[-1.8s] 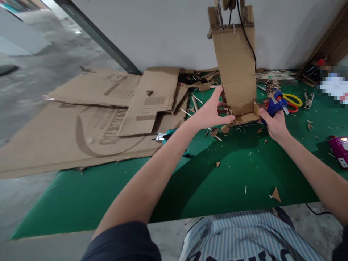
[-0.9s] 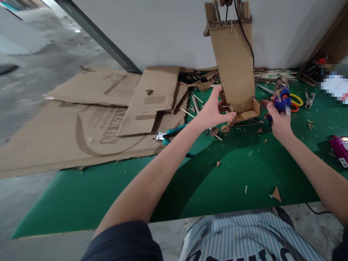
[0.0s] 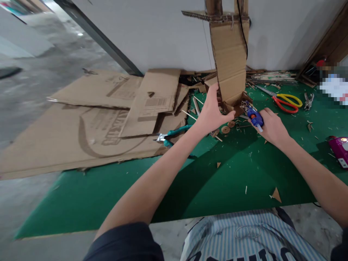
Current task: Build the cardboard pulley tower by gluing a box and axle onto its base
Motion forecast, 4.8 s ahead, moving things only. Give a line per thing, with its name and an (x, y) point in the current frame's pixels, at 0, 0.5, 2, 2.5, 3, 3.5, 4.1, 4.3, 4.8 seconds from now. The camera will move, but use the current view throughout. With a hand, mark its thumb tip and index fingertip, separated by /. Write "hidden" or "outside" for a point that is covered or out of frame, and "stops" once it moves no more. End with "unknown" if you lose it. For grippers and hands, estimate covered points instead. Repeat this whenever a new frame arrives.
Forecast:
cardboard pulley tower: (231, 62) (238, 63) (229, 57) (212, 65) (214, 70) (216, 67) (216, 68) (216, 68) (219, 68)
blue hot glue gun: (253, 116) (253, 116) (254, 116) (284, 107) (256, 127) (247, 130) stops
left hand: (234, 112)/(225, 83) (235, 114)/(229, 85) (234, 111)/(225, 82) (222, 92)/(216, 80) (218, 89)/(214, 84) (223, 91)/(218, 83) stops
right hand: (252, 121)/(256, 120) (255, 123)/(257, 120) (253, 122)/(256, 118) (269, 110)/(266, 112) (247, 133)/(253, 128) (246, 134)/(248, 132) (246, 133)/(252, 132) (244, 133)/(249, 129) (244, 134)/(248, 130)

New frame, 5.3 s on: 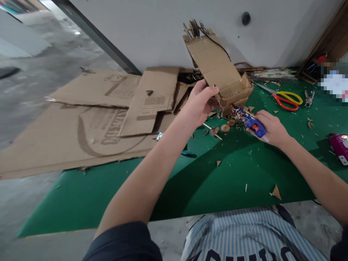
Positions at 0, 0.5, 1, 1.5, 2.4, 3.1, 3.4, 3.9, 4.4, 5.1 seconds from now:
cardboard pulley tower: (216, 65) (216, 66) (215, 66) (213, 67) (215, 66) (221, 77) (224, 82) (231, 86) (215, 81) (231, 85)
blue hot glue gun: (253, 124) (255, 122) (256, 121) (261, 116) (257, 120) (265, 113) (274, 104) (281, 100) (276, 102) (277, 104)
left hand: (219, 88)/(216, 82) (217, 85)/(216, 80) (216, 83)/(216, 80) (211, 84)/(212, 83) (212, 83)/(214, 83) (203, 79)/(210, 84) (197, 73)/(211, 86) (227, 110)/(222, 91) (198, 81)/(200, 90) (204, 86)/(206, 90)
right hand: (247, 130)/(250, 124) (250, 126)/(258, 126) (250, 127)/(253, 120) (255, 121)/(263, 120) (255, 123)/(257, 121) (256, 119)/(263, 117) (263, 104)/(259, 108) (273, 98)/(263, 107) (271, 100)/(260, 113) (272, 108)/(260, 119)

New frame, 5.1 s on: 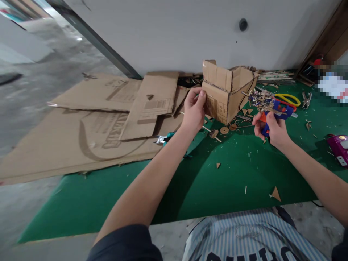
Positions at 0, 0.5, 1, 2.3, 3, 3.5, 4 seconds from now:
blue hot glue gun: (275, 107) (269, 111) (270, 110) (274, 106) (273, 106) (273, 106) (272, 109)
right hand: (269, 111)/(258, 121) (263, 115)/(256, 125) (263, 114)/(258, 125) (265, 109)/(264, 122) (264, 110)/(263, 122) (266, 109)/(257, 117) (263, 113)/(260, 124)

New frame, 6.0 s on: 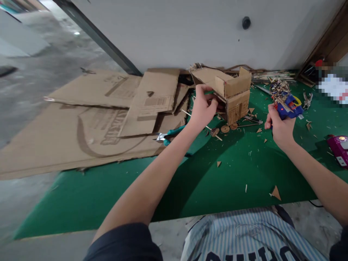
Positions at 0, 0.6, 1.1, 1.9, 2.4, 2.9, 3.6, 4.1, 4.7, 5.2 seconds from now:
cardboard pulley tower: (221, 88) (225, 93) (220, 97) (221, 98) (221, 99) (222, 100) (221, 100) stops
blue hot glue gun: (287, 104) (295, 107) (277, 116) (272, 114) (273, 115) (274, 116) (274, 116) (260, 124) (258, 122) (258, 121)
left hand: (220, 99)/(213, 90) (225, 92)/(222, 88) (231, 95)/(225, 95) (231, 98)/(225, 98) (231, 99)/(225, 99) (231, 101)/(225, 102) (230, 101)/(226, 102) (226, 98)/(227, 98) stops
right hand: (268, 105)/(271, 109) (274, 108)/(272, 107) (260, 118)/(265, 118) (258, 116)/(272, 123) (260, 117)/(273, 124) (261, 116)/(272, 122) (260, 117)/(272, 123) (257, 127)/(263, 128) stops

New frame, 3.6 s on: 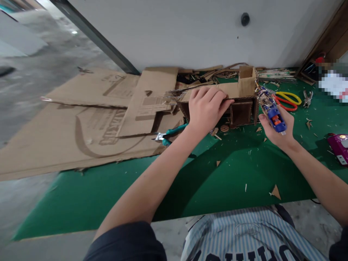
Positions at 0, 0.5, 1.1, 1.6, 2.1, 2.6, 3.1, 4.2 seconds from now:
blue hot glue gun: (273, 115) (259, 123) (257, 121) (257, 120) (259, 119) (261, 118) (265, 117) (268, 116)
left hand: (229, 100)/(225, 101) (225, 97)/(226, 96) (224, 97)/(227, 99) (224, 97)/(226, 99) (222, 96)/(226, 98) stops
right hand: (259, 116)/(272, 121) (256, 126)/(263, 127) (255, 126)/(262, 126) (254, 125)/(262, 126) (253, 124)/(264, 126) (253, 122)/(265, 125) (255, 119)/(268, 125) (257, 117)/(270, 125)

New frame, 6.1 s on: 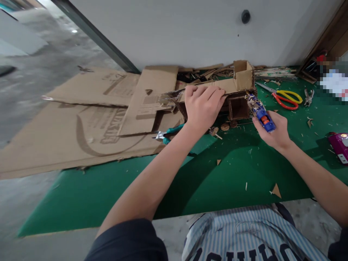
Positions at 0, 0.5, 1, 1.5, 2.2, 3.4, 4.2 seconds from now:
cardboard pulley tower: (216, 95) (216, 95) (217, 95) (216, 95) (227, 65) (238, 74) (243, 75)
blue hot glue gun: (263, 116) (259, 116) (256, 118) (256, 119) (286, 104) (259, 114) (255, 116)
left hand: (223, 94)/(225, 95) (223, 95)/(225, 95) (224, 96)/(225, 96) (216, 94)/(226, 94) (226, 84)/(221, 87) (228, 91)/(221, 98) (232, 94)/(223, 101)
right hand: (253, 119)/(265, 126) (252, 120)/(263, 126) (250, 122)/(262, 128) (252, 123)/(259, 126) (271, 107)/(269, 108) (249, 125)/(255, 126) (246, 125)/(254, 129)

